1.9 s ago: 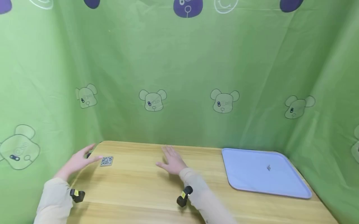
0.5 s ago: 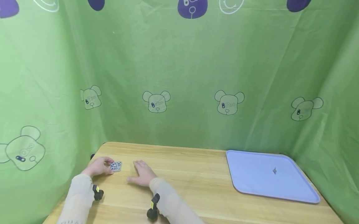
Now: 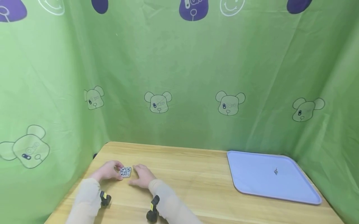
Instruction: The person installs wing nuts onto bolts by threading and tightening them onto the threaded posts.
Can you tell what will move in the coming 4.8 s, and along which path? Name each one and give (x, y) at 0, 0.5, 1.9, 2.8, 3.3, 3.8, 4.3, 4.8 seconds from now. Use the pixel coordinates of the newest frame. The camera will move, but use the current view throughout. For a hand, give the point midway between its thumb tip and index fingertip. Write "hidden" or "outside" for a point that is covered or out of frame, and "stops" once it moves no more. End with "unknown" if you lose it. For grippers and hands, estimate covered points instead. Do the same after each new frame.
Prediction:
square metal plate with threaded post: (125, 172) (137, 176) (195, 185) (201, 188) stops
left hand: (132, 172) (144, 177) (201, 187) (208, 190) stops
right hand: (140, 173) (150, 175) (207, 185) (216, 187) (240, 173) (259, 166) (282, 160) (288, 167)

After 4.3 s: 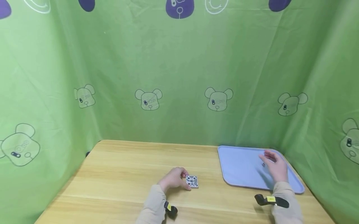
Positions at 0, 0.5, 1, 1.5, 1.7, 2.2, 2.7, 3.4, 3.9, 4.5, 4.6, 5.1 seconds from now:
small metal wing nut: (264, 164) (264, 164) (264, 163) (264, 163) (264, 163) (262, 162) (262, 162) (262, 161) (257, 153) (237, 149) (234, 150) (220, 153)
right hand: (269, 152) (275, 159) (271, 160) (271, 161) (271, 161) (269, 162) (269, 163) (270, 162) (265, 155) (245, 150) (242, 150) (230, 153)

